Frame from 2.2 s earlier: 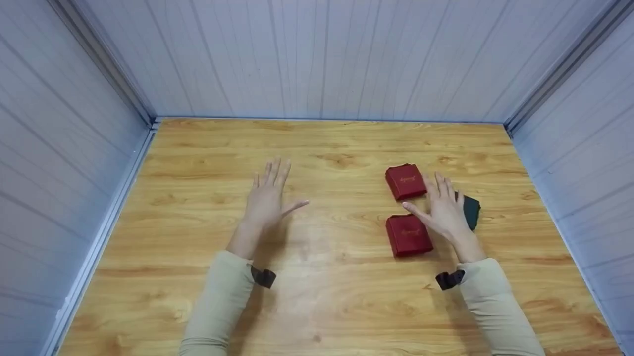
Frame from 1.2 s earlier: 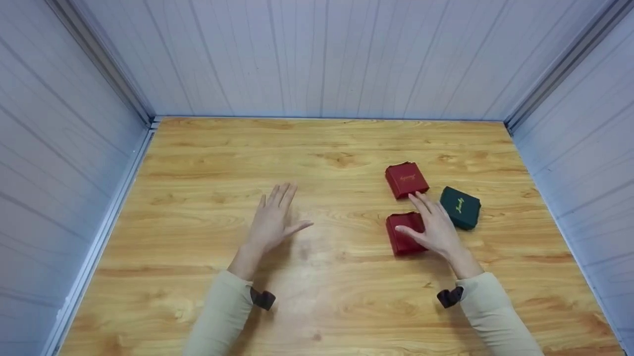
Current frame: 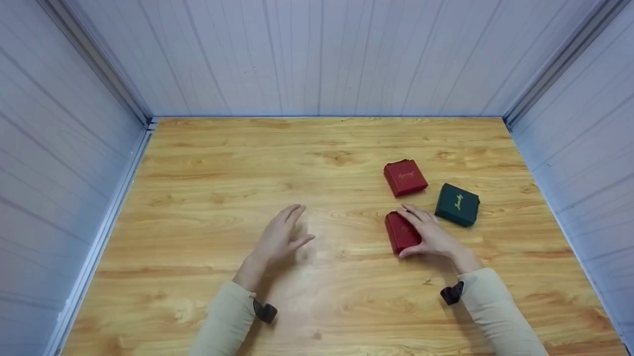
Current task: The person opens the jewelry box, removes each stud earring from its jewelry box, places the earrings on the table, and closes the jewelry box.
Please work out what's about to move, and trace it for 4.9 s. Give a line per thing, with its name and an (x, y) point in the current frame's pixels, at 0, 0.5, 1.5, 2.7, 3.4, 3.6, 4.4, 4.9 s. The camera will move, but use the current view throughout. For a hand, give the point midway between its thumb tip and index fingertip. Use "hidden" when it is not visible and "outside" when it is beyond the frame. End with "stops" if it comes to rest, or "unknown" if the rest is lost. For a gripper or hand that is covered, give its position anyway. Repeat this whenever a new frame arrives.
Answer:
red jewelry box lid: (404, 230) (404, 230) (395, 232) (372, 244) (361, 252) (358, 253) (353, 257) (351, 257)
red jewelry box base with black insert: (403, 247) (402, 248) (392, 249) (369, 261) (357, 270) (354, 270) (349, 271) (348, 272)
left hand: (305, 219) (308, 226) (322, 241) (337, 249) (338, 250) (339, 250) stops
right hand: (396, 230) (394, 230) (382, 232) (360, 243) (349, 251) (346, 254) (341, 256) (338, 256)

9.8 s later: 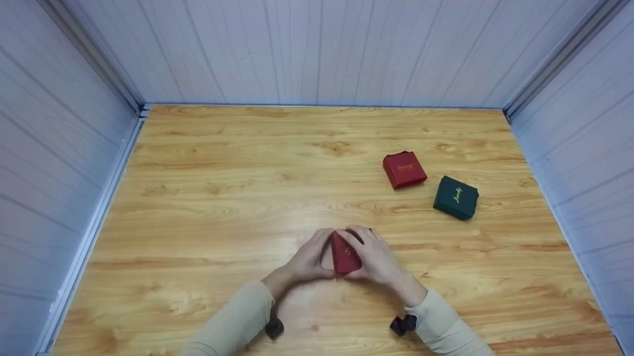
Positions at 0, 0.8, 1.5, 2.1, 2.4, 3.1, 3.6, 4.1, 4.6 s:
red jewelry box lid: (349, 252) (359, 256) (381, 251) (398, 246) (402, 246) (398, 251) (396, 251) (396, 251) (402, 248)
red jewelry box base with black insert: (342, 260) (337, 253) (350, 251) stops
right hand: (337, 251) (345, 256) (366, 251) (382, 245) stops

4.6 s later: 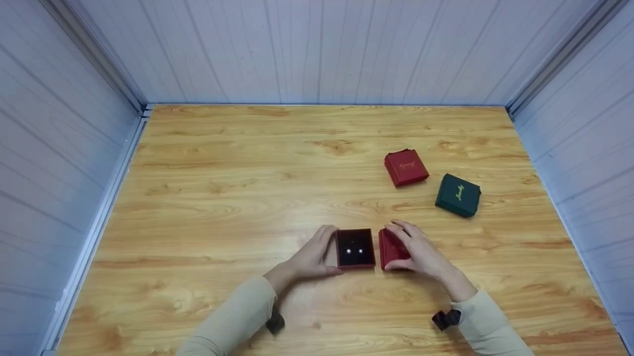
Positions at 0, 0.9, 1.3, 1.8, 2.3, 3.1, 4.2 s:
right hand: (383, 244) (370, 239) (365, 239) (362, 241) (360, 244) (357, 248) (356, 249)

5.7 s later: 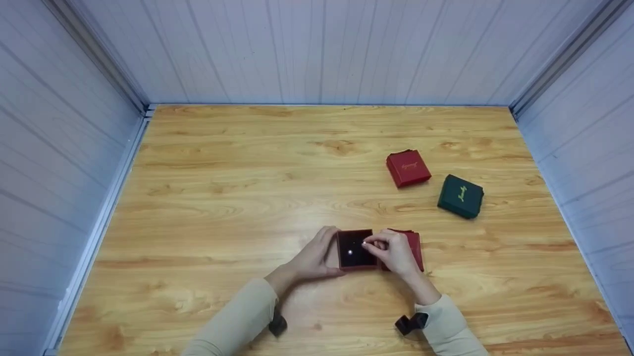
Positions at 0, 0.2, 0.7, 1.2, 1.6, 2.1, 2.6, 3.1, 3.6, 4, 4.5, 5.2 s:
pearl stud earring: (364, 244) (365, 242) (367, 237) (368, 230) (367, 223) (367, 213) (367, 205) (368, 197) (369, 193) stops
right hand: (361, 243) (361, 241) (364, 235) (364, 228) (364, 221) (365, 212) (366, 203) (365, 194) (366, 190) stops

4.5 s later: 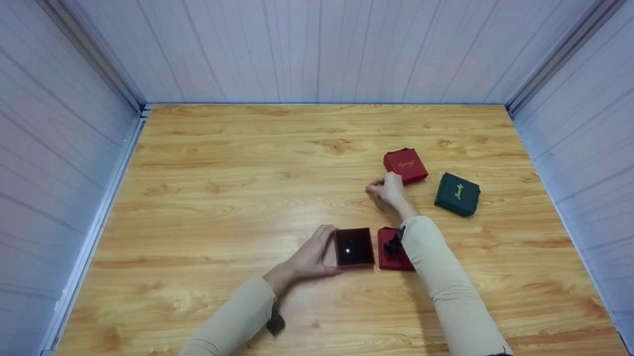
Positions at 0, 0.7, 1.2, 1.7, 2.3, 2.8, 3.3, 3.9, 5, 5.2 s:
right hand: (365, 185) (366, 185) (366, 184) (371, 180) (374, 179) (373, 185) (370, 195) (364, 212) (350, 237) (347, 239)

